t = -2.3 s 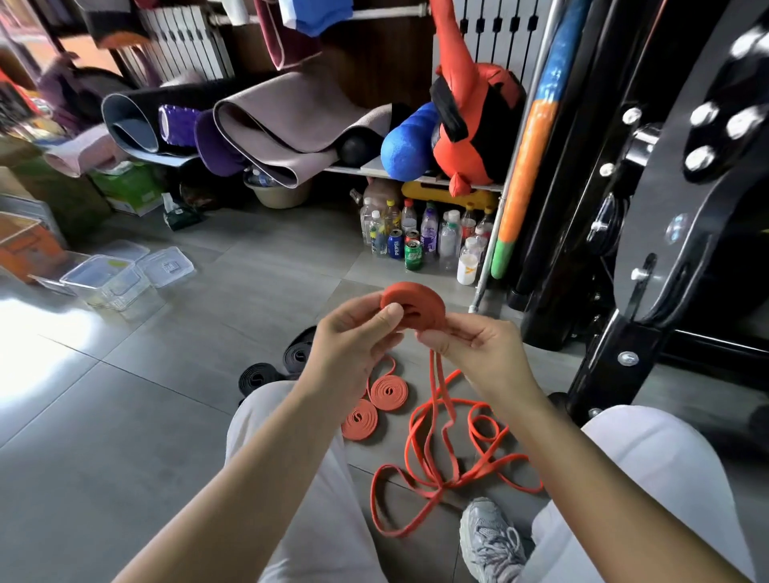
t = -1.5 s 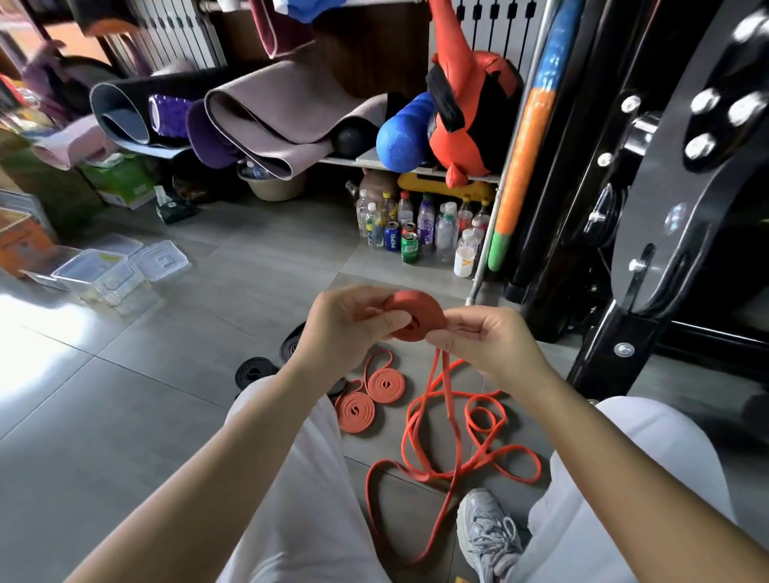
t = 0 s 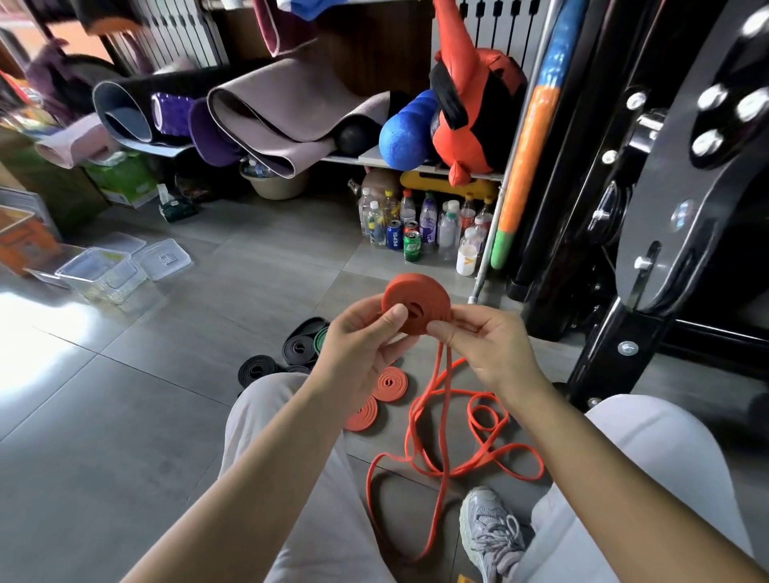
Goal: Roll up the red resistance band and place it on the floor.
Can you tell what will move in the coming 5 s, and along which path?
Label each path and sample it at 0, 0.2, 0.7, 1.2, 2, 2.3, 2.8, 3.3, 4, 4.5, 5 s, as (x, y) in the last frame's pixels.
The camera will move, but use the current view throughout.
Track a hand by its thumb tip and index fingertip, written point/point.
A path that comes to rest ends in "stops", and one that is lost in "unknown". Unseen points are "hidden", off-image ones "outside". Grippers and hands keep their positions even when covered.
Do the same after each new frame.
dull red resistance band: (417, 305) (418, 324) (408, 321) (411, 319) (410, 317) (412, 339) (407, 319) (412, 334) (410, 352) (410, 330) (414, 352)
left hand: (405, 312)/(413, 303) (410, 323)/(408, 287) (395, 325)/(399, 311) (405, 320)/(410, 274) (389, 317)/(389, 288) (402, 339)/(431, 291) (386, 318)/(400, 278) (393, 317)/(394, 300) (407, 335)/(415, 325) (385, 321)/(388, 304) (407, 340)/(410, 318)
right hand: (428, 330)/(426, 298) (432, 341)/(424, 322) (427, 346)/(426, 325) (424, 338)/(420, 318) (428, 329)/(428, 308) (419, 340)/(412, 325) (428, 349)/(424, 326) (430, 342)/(423, 316) (415, 352)/(413, 339) (432, 345)/(431, 326) (425, 354)/(418, 338)

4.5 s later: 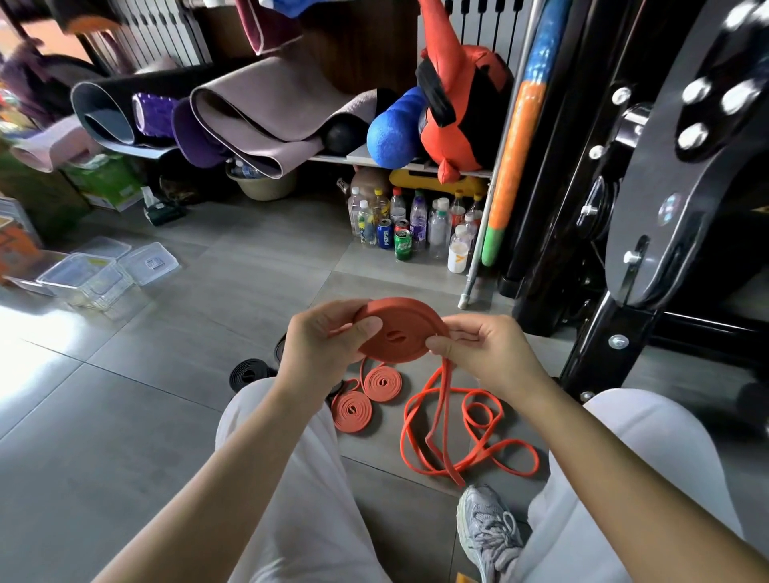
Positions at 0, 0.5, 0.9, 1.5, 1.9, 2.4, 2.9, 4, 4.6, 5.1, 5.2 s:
dull red resistance band: (401, 331) (406, 353) (404, 355) (409, 359) (406, 331) (406, 349) (404, 329) (409, 326) (423, 350) (406, 313) (405, 311)
left hand: (376, 323)/(379, 305) (399, 341)/(402, 319) (398, 344)/(401, 331) (399, 348)/(416, 307) (379, 328)/(385, 300) (396, 339)/(423, 295) (385, 323)/(397, 279) (393, 315)/(409, 275) (409, 344)/(449, 294) (398, 311)/(390, 258) (397, 309)/(381, 262)
right hand: (424, 345)/(422, 327) (418, 355)/(410, 339) (416, 352)/(408, 338) (416, 353)/(411, 340) (436, 350)/(433, 328) (425, 351)/(420, 334) (432, 338)/(429, 316) (436, 337)/(434, 318) (427, 336)/(427, 323) (434, 323)/(434, 305) (433, 323)/(433, 302)

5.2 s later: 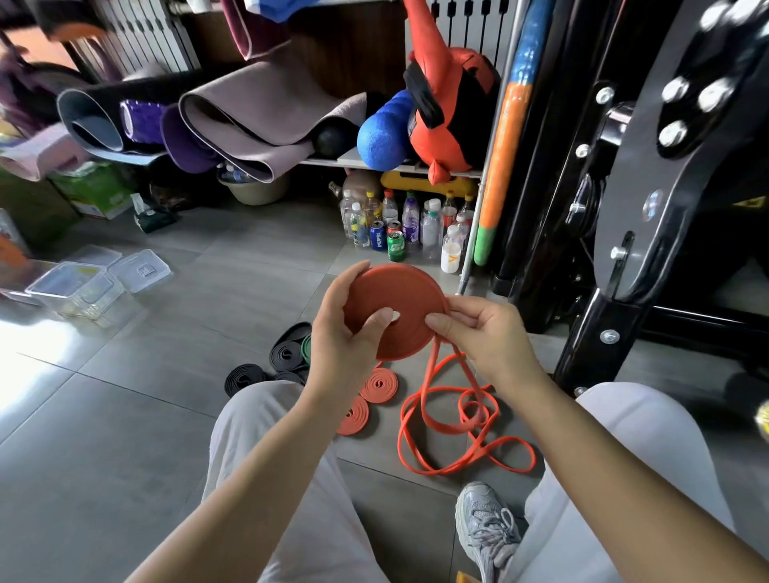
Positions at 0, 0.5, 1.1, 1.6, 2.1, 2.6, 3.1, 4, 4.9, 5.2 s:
dull red resistance band: (396, 311) (410, 336) (396, 305) (403, 346) (403, 336) (384, 284) (369, 266) (403, 359) stops
left hand: (389, 310)/(372, 263) (391, 323)/(416, 280) (382, 297)/(375, 252) (383, 312)/(389, 310) (387, 307)/(390, 294) (359, 267)/(363, 261) (348, 245)/(356, 250) (383, 362)/(387, 364) (393, 382)/(391, 371) (394, 384)/(389, 372)
right hand: (425, 322)/(424, 301) (420, 326)/(416, 305) (431, 308)/(443, 290) (423, 329)/(427, 307) (431, 311)/(450, 294) (429, 279)/(431, 262) (397, 265)/(405, 258) (415, 361)/(420, 351) (412, 352)/(410, 343) (410, 352)/(405, 344)

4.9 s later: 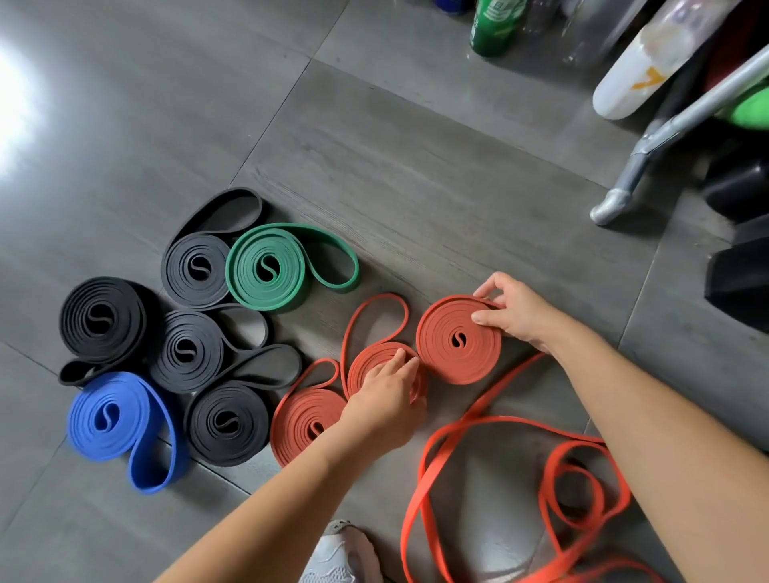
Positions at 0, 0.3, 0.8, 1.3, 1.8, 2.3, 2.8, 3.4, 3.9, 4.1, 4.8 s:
bright orange-red resistance band: (529, 469) (529, 469) (529, 469) (529, 469) (529, 469) (556, 577) hidden hidden hidden hidden hidden
left hand: (420, 394)/(419, 351) (420, 398)/(414, 351) (416, 397)/(428, 341) (405, 399)/(430, 342) (411, 399)/(422, 354) (552, 525)/(536, 498) unknown
right hand: (473, 318)/(477, 300) (471, 319)/(466, 303) (441, 310)/(429, 302) (441, 320)/(444, 278) (489, 457)/(507, 422) (599, 535)/(576, 491) unknown

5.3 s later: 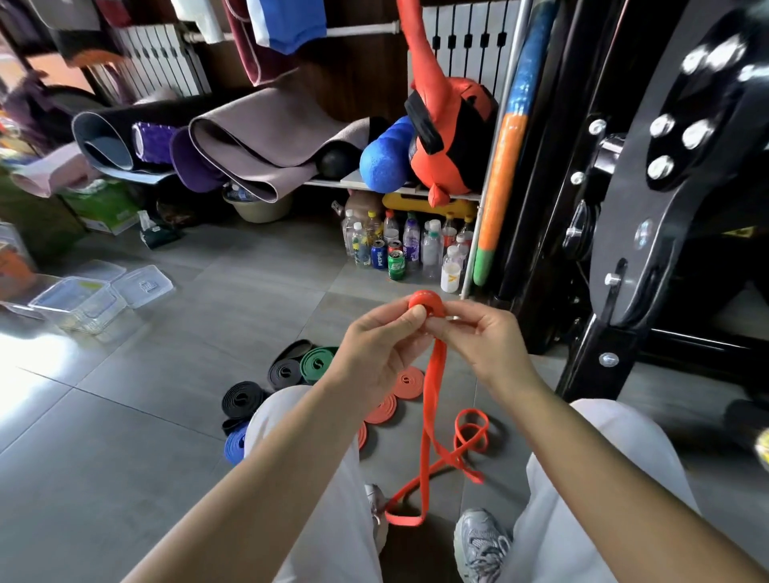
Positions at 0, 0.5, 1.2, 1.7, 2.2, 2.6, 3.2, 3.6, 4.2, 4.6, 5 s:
bright orange-red resistance band: (433, 391) (455, 395) (460, 411) (431, 378) (427, 362) (420, 346) (414, 338) (414, 351) (406, 313) (406, 334) (404, 289)
left hand: (423, 313)/(436, 303) (418, 343)/(420, 333) (419, 363)/(417, 351) (425, 360)/(432, 352) (403, 354)/(411, 342) (405, 351)/(408, 339) (405, 344)/(405, 327) (409, 357)/(408, 328) (392, 317)/(398, 303) (399, 333)/(409, 314) (396, 292)/(397, 275)
right hand: (422, 323)/(423, 303) (423, 349)/(418, 338) (418, 366)/(418, 363) (424, 356)/(423, 347) (421, 373)/(417, 357) (420, 361)/(418, 340) (413, 356)/(409, 334) (413, 364)/(406, 351) (410, 331)/(412, 305) (407, 345)/(398, 330) (413, 314)/(412, 291)

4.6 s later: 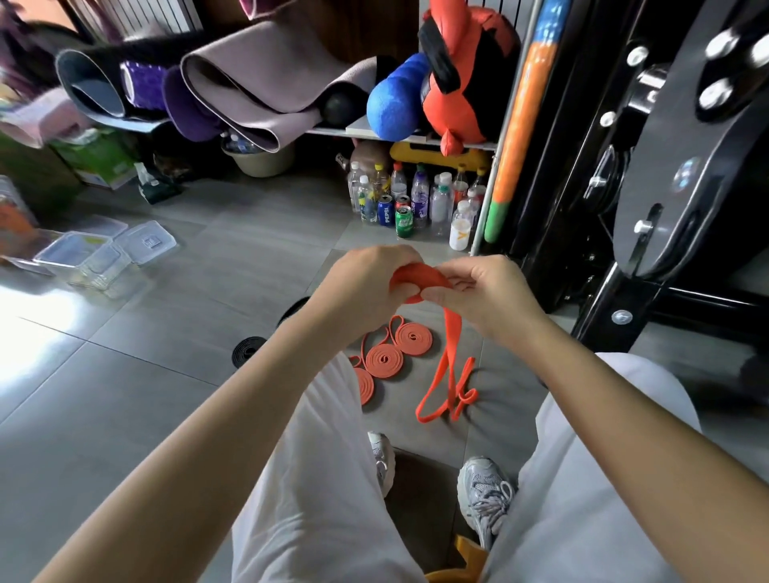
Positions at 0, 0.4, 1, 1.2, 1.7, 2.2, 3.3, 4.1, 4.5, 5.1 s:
bright orange-red resistance band: (421, 282) (420, 234) (419, 213) (418, 217) (385, 134) (370, 134) (420, 247) (378, 228) (367, 220) (369, 256)
left hand: (414, 281)/(425, 261) (412, 236)/(413, 218) (413, 212)/(419, 195) (404, 217)/(414, 196) (370, 136)/(379, 109) (364, 132)/(365, 105) (414, 251)/(415, 232) (370, 232)/(370, 223) (359, 220)/(363, 216) (360, 244)/(371, 234)
right hand: (422, 294)/(413, 278) (429, 261)/(429, 235) (426, 227)/(426, 206) (436, 262)/(435, 243) (440, 174)/(441, 170) (433, 157)/(430, 151) (424, 266)/(421, 246) (387, 249)/(383, 231) (378, 235)/(375, 220) (372, 262)/(365, 252)

